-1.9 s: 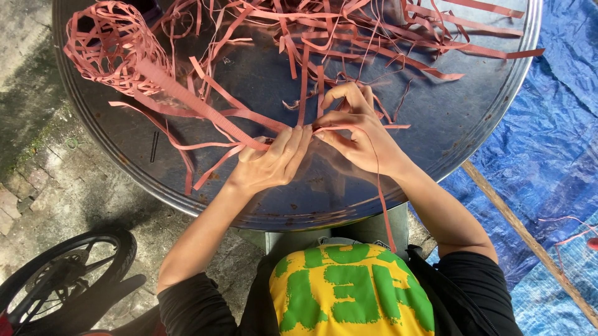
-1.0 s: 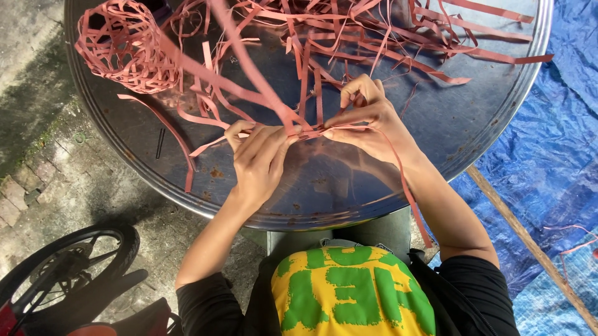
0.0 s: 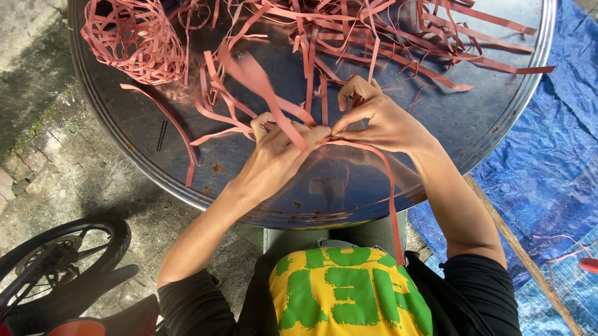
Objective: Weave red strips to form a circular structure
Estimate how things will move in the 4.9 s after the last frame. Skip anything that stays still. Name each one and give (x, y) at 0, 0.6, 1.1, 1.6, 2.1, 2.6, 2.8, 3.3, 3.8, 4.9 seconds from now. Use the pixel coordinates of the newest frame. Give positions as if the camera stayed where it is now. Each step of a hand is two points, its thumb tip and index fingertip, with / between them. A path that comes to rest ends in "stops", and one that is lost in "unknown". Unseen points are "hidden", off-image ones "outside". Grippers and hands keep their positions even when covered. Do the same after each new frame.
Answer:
partly woven bunch of red strips: (323, 138) (320, 131) (318, 129) (312, 133) (314, 124) (314, 131) (316, 130) (317, 123) (317, 112) (324, 115)
left hand: (314, 141)/(328, 135) (308, 136)/(325, 140) (309, 127)/(298, 102) (311, 119)/(323, 102) (310, 133)/(314, 127) (315, 123)/(313, 126) (318, 125)/(316, 129) (323, 133)/(317, 133) (299, 111)/(291, 102) (323, 124)/(316, 96)
right hand: (329, 139)/(327, 136) (328, 132)/(330, 130) (326, 132)/(325, 129) (322, 137)/(319, 137) (325, 128)/(322, 130) (320, 131)/(320, 134) (322, 131)/(323, 134) (323, 132)/(327, 132) (324, 107)/(326, 112) (326, 114)/(320, 106)

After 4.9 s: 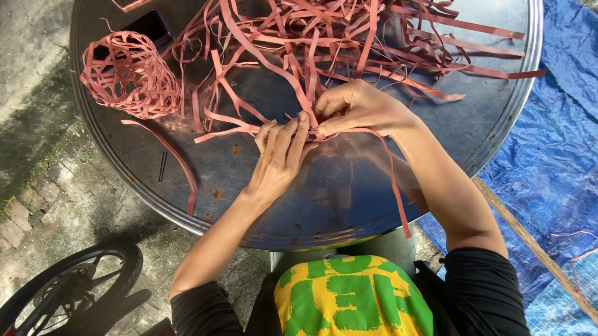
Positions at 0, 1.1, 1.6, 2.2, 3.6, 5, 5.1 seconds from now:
left hand: (316, 141)/(305, 117) (301, 133)/(307, 128) (300, 137)/(309, 133) (301, 134)/(309, 131) (306, 135)/(315, 130) (311, 137)/(313, 120) (308, 139)/(312, 121)

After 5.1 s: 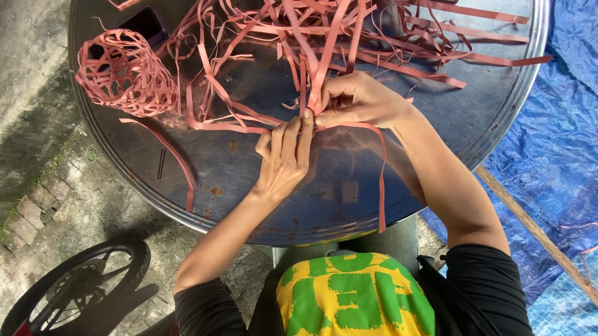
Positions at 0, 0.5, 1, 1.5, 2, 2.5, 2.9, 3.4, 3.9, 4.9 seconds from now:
partly woven bunch of red strips: (314, 119) (315, 119) (320, 118) (315, 119) (315, 125) (320, 122) (314, 138) (313, 142) (305, 132) (292, 159)
left hand: (305, 133)/(308, 114) (301, 133)/(312, 114) (313, 134)/(313, 114) (276, 124)/(272, 102) (288, 115)/(287, 117) (293, 121)/(303, 114) (293, 123)/(295, 125) (300, 120)/(300, 134) (284, 105)/(287, 101) (264, 179)/(265, 181)
right hand: (316, 122)/(317, 117) (313, 130)/(311, 119) (314, 121)/(319, 109) (338, 109)/(331, 103) (340, 111)/(333, 98) (341, 114)/(337, 109) (325, 140)/(323, 127) (316, 144)/(312, 131) (311, 122)/(302, 107) (308, 171)/(296, 184)

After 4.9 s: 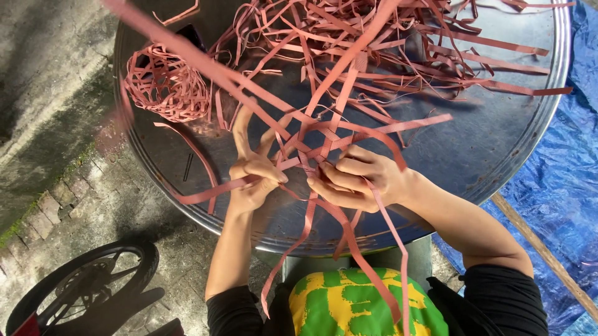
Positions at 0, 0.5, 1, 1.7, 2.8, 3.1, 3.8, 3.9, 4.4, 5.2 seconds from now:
partly woven bunch of red strips: (306, 161) (309, 160) (316, 162) (315, 153) (334, 147) (333, 144) (331, 145) (330, 146) (330, 144) (335, 140)
left hand: (279, 177)/(280, 179) (282, 190)/(288, 185) (298, 195)/(293, 185) (282, 176)/(289, 169) (327, 130)/(326, 127) (324, 126)/(328, 119) (331, 131)/(333, 118) (332, 128)/(331, 119) (332, 124)/(327, 123) (333, 125)/(325, 125)
right hand: (320, 171)/(308, 183) (327, 174)/(311, 189) (338, 177)/(315, 191) (329, 166)/(315, 177) (336, 150)/(337, 142) (337, 148)/(339, 140) (329, 153)/(330, 144) (327, 152)/(329, 142) (328, 149)/(328, 138) (336, 144)/(338, 134)

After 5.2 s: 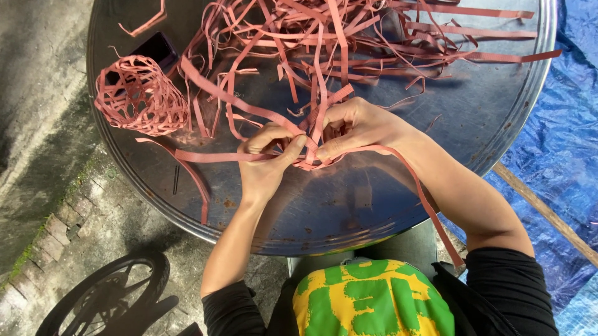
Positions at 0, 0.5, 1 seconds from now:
partly woven bunch of red strips: (311, 155) (309, 153) (306, 143)
left hand: (308, 138)/(299, 140) (303, 137)/(292, 135) (295, 126)/(291, 121)
right hand: (312, 160)/(313, 149) (304, 151)/(303, 147) (316, 132)/(319, 133)

